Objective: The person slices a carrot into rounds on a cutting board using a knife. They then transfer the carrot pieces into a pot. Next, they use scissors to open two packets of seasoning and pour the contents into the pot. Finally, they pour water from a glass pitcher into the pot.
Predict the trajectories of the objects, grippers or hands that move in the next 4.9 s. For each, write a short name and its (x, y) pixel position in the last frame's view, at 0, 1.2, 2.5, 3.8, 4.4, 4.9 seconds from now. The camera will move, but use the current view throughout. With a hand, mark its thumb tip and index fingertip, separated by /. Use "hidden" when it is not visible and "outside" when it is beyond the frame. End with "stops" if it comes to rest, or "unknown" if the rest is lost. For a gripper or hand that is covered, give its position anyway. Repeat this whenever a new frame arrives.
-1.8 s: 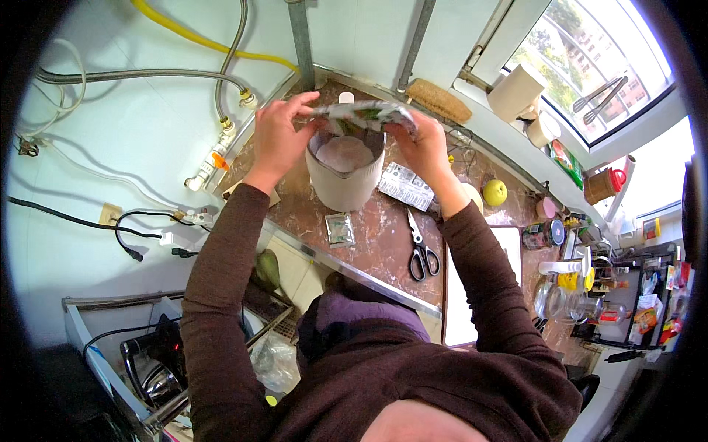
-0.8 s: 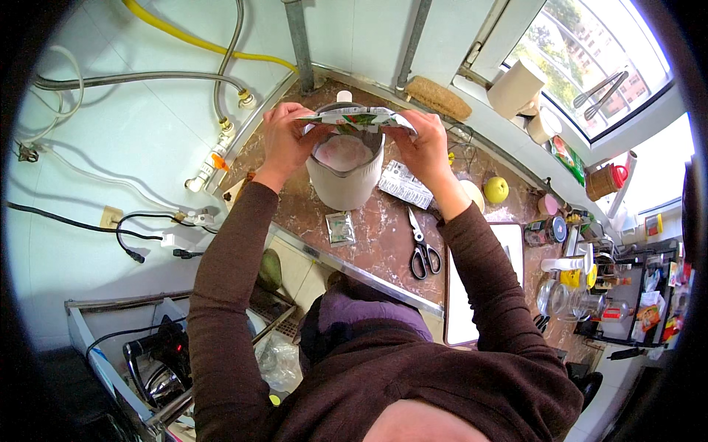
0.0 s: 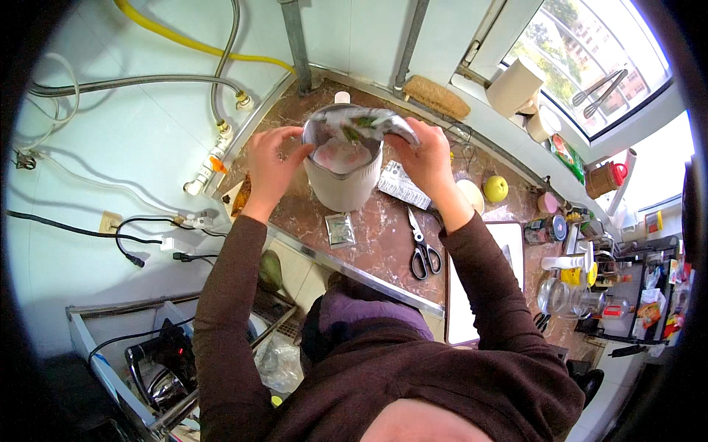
green and white foil packet: (361, 127) (357, 132) (359, 115) (402, 230) (399, 235) (399, 235)
left hand: (308, 148)/(299, 133) (293, 202)/(293, 197) (297, 220)/(298, 216) (306, 238)/(307, 235) (330, 241)/(331, 239) (365, 254)/(365, 252)
right hand: (389, 138)/(396, 131) (387, 138)/(392, 134) (383, 135)/(389, 135) (393, 240)/(387, 242) (505, 294)/(503, 297) (572, 318)/(566, 312)

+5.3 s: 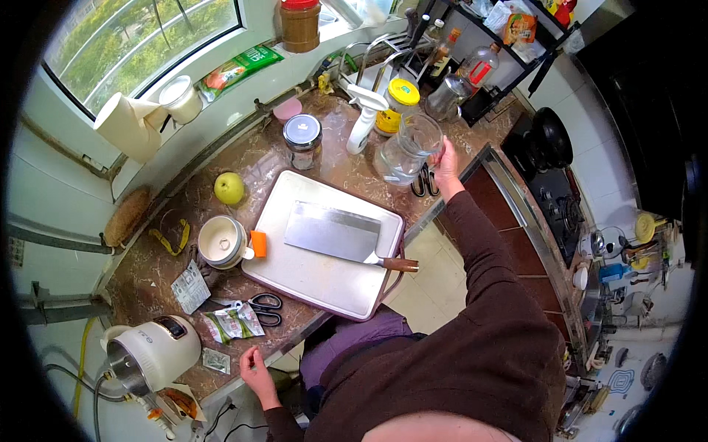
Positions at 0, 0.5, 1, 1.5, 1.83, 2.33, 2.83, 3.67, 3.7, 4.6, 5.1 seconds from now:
clear glass pitcher: (406, 150) (386, 168) (221, 294) (157, 367) (152, 360) (146, 361) (144, 357) (141, 359) (141, 358) (140, 366) (140, 366)
left hand: (255, 352)/(257, 349) (250, 360)/(246, 355) (215, 379)/(204, 375) (219, 410)/(212, 407) (226, 411)/(221, 408) (228, 404)/(224, 400) (233, 402)/(229, 398) (235, 398)/(233, 395) (236, 398)/(234, 395) (240, 397)/(237, 394) (243, 396)/(240, 393)
right hand: (445, 136)/(440, 147) (438, 145)/(441, 161) (251, 252)/(245, 259) (120, 356)/(144, 360) (109, 352)/(128, 353) (101, 357)/(115, 348) (100, 357)/(112, 345) (96, 361)/(113, 349) (95, 360)/(113, 349) (98, 369)/(117, 357) (96, 351)/(118, 360)

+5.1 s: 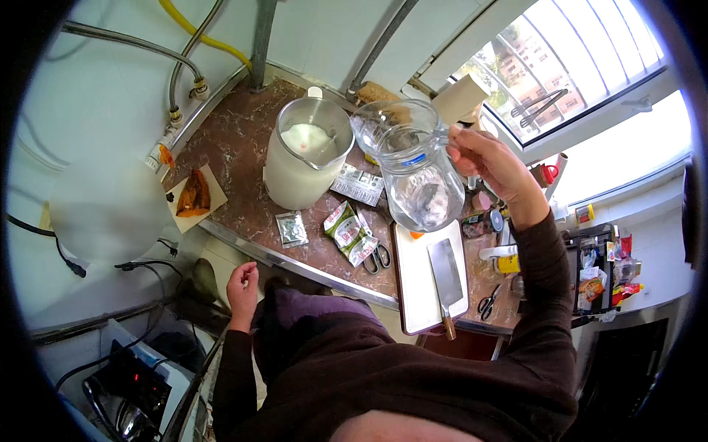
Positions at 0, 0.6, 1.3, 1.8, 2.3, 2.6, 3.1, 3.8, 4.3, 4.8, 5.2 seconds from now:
clear glass pitcher: (414, 168) (494, 243) (516, 291) (508, 279) (503, 279) (500, 278) (500, 278) (500, 278) hidden hidden hidden
left hand: (254, 270)/(253, 264) (281, 265)/(281, 261) (328, 269)/(326, 265) (346, 282)/(343, 278) (349, 296)/(347, 290) (341, 296)/(340, 291) (355, 289)/(353, 276) (435, 386)/(437, 380) (447, 432)/(448, 428) outside outside
right hand: (454, 127)/(459, 158) (532, 250)/(525, 256) (523, 311)/(516, 314) (518, 298)/(512, 299) (513, 299)/(506, 299) (514, 298)/(505, 296) (465, 369)/(461, 367) (386, 437)/(385, 438) outside outside outside

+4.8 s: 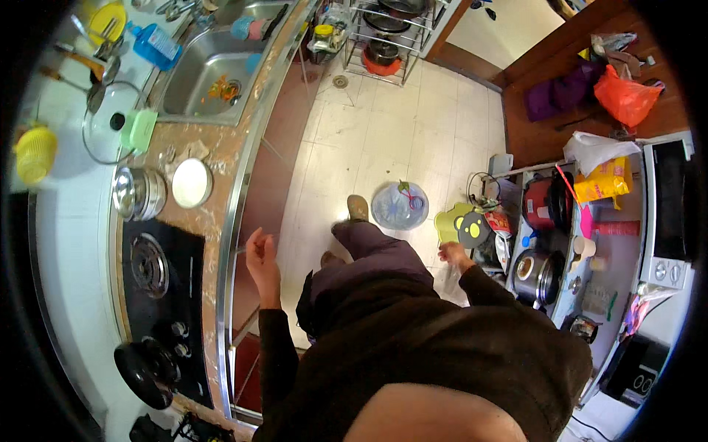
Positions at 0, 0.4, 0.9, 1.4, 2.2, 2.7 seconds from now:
left hand: (268, 240)/(261, 229) (306, 146)/(299, 138) (299, 81)/(296, 80) (271, 73)/(269, 76) (300, 60)/(297, 63) (301, 60)/(298, 63)
right hand: (438, 244)/(437, 245) (427, 166)/(426, 170) (373, 43)/(372, 47) outside outside outside

